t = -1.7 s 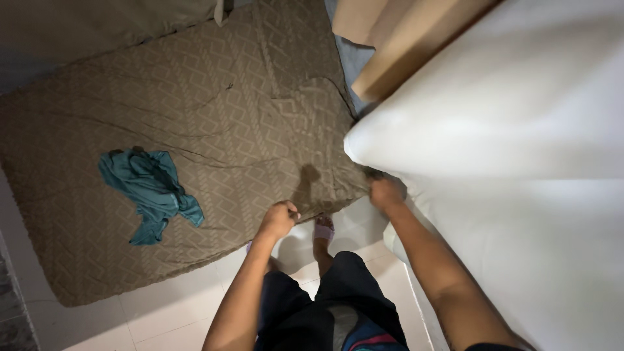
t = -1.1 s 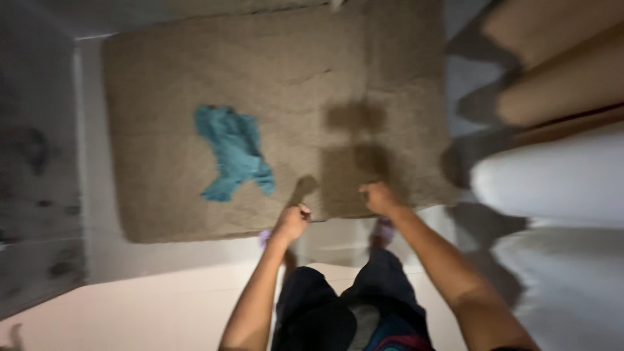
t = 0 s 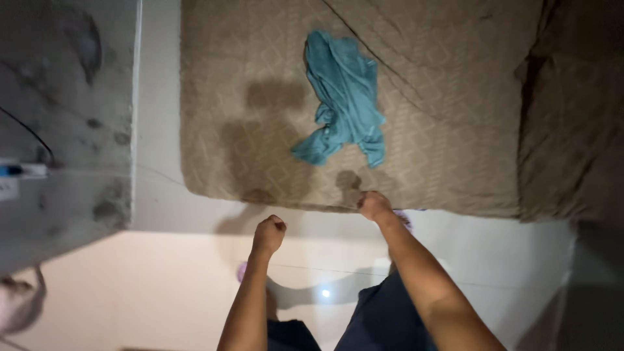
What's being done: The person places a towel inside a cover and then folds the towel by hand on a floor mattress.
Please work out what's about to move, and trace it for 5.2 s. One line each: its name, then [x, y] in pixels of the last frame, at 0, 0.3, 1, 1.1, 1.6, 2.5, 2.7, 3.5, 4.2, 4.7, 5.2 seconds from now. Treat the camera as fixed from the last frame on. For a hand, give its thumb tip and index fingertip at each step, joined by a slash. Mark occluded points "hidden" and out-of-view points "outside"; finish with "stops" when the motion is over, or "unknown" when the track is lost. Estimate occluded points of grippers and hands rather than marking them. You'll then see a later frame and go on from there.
teal towel: [344, 98] [344, 98] [344, 98] [344, 98] [344, 98] [344, 98] [344, 98] [344, 98] [344, 98] [344, 98] [319, 122]
brown patterned mattress cover: [400, 88] [400, 88] [377, 106] [376, 112] [375, 122] [365, 119] [367, 120] [374, 128] [373, 126] [366, 127] hidden
left hand: [284, 222]/[279, 221] [247, 202]/[246, 191] [242, 199]/[241, 198] [240, 205]/[240, 205] [223, 172]/[205, 163] [192, 184]/[183, 185] [194, 188]/[194, 187] [236, 186]/[250, 182] [251, 196]/[259, 199] [265, 189]/[272, 191] [273, 203]/[265, 192]
right hand: [359, 203]/[362, 203] [324, 203]/[326, 199] [301, 209]/[303, 209] [300, 213]/[302, 214] [307, 196]/[310, 192] [283, 190]/[278, 173] [284, 191]/[279, 175] [328, 188]/[318, 182] [358, 198]/[347, 190] [307, 176]/[324, 167] [331, 147]/[330, 142]

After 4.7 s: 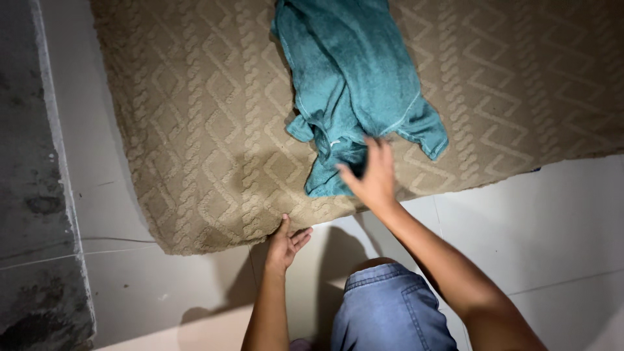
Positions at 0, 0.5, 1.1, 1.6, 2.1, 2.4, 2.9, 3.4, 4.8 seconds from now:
teal towel: [353, 83] [347, 35] hidden hidden hidden hidden hidden hidden hidden
left hand: [283, 215]/[295, 216] [309, 226]/[287, 215] unknown
right hand: [346, 166]/[372, 140] [398, 64]/[387, 63] unknown

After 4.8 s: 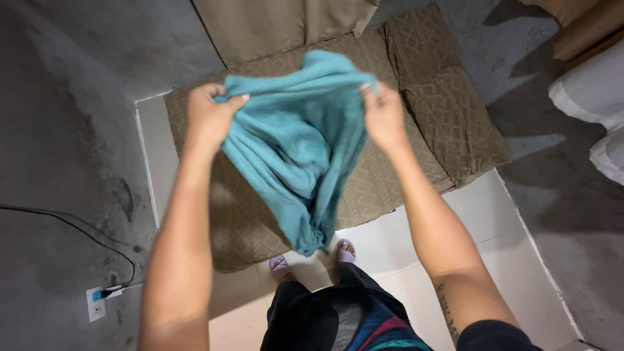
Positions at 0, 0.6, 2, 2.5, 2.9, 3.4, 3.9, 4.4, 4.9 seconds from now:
teal towel: [297, 141] [288, 141] [286, 124] [315, 136] [302, 130] [246, 144] [247, 162] [269, 156] [269, 174]
left hand: [244, 97]/[235, 94] [253, 90]/[251, 46] [212, 95]/[200, 76] [292, 136]/[266, 95] [265, 109]/[259, 79] [99, 70]/[112, 66] [85, 134]/[69, 109] [105, 194]/[80, 193] [186, 121]/[174, 104]
right hand: [361, 88]/[351, 88] [294, 130]/[298, 116] [300, 85]/[304, 98] [319, 66]/[312, 76] [327, 118]/[320, 86] [381, 115]/[379, 80] [390, 71]/[391, 65] [420, 53]/[426, 60] [332, 79]/[327, 59]

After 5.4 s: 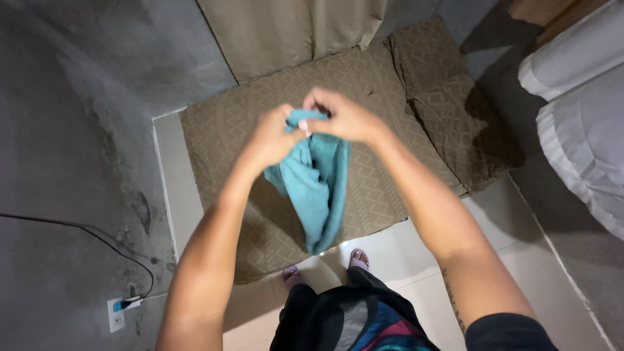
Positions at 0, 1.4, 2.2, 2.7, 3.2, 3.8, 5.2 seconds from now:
teal towel: [314, 180] [279, 165] [251, 186] [264, 178] [285, 174] [281, 159] [296, 169]
left hand: [311, 131]/[301, 125] [205, 126]/[200, 145] [93, 173]/[99, 179] [132, 192]/[132, 192] [139, 198]/[133, 182] [138, 161]/[141, 157] [232, 144]/[233, 130]
right hand: [303, 127]/[307, 113] [324, 124]/[320, 113] [360, 122]/[357, 112] [373, 96]/[373, 94] [402, 77]/[393, 70] [392, 40]/[379, 39] [365, 125]/[356, 117]

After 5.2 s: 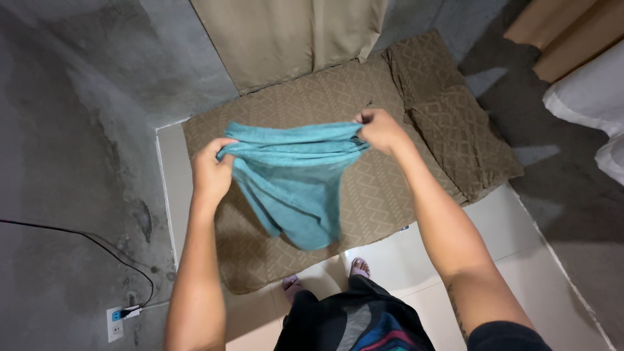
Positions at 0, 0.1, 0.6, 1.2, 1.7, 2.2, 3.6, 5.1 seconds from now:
teal towel: [295, 175] [293, 177] [280, 115] [337, 226] [356, 188] [371, 183] [481, 145] [461, 125]
left hand: [234, 151]/[235, 138] [234, 161]/[227, 139] [159, 122]/[182, 104] [308, 196]/[310, 198] [321, 199]/[322, 174] [356, 151]/[353, 156] [503, 118]/[494, 114] [487, 141]/[479, 140]
right hand: [362, 133]/[354, 125] [366, 141]/[358, 133] [384, 51]/[356, 50] [372, 183]/[367, 186] [404, 197]/[400, 168] [411, 153]/[421, 153] [516, 125]/[503, 139] [498, 140]/[492, 138]

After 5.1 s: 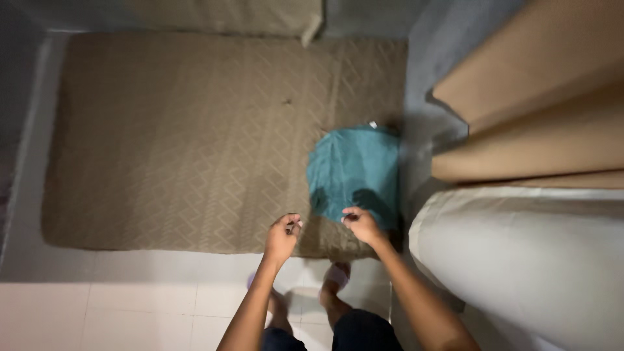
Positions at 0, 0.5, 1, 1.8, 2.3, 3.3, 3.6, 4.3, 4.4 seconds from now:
left hand: [299, 223]/[297, 217] [217, 284]/[217, 275] outside outside outside outside outside outside outside
right hand: [343, 219]/[344, 212] [267, 234]/[263, 226] [103, 332]/[107, 319] outside outside/[8, 339] [74, 318]/[90, 323] [70, 318]/[87, 323] stops

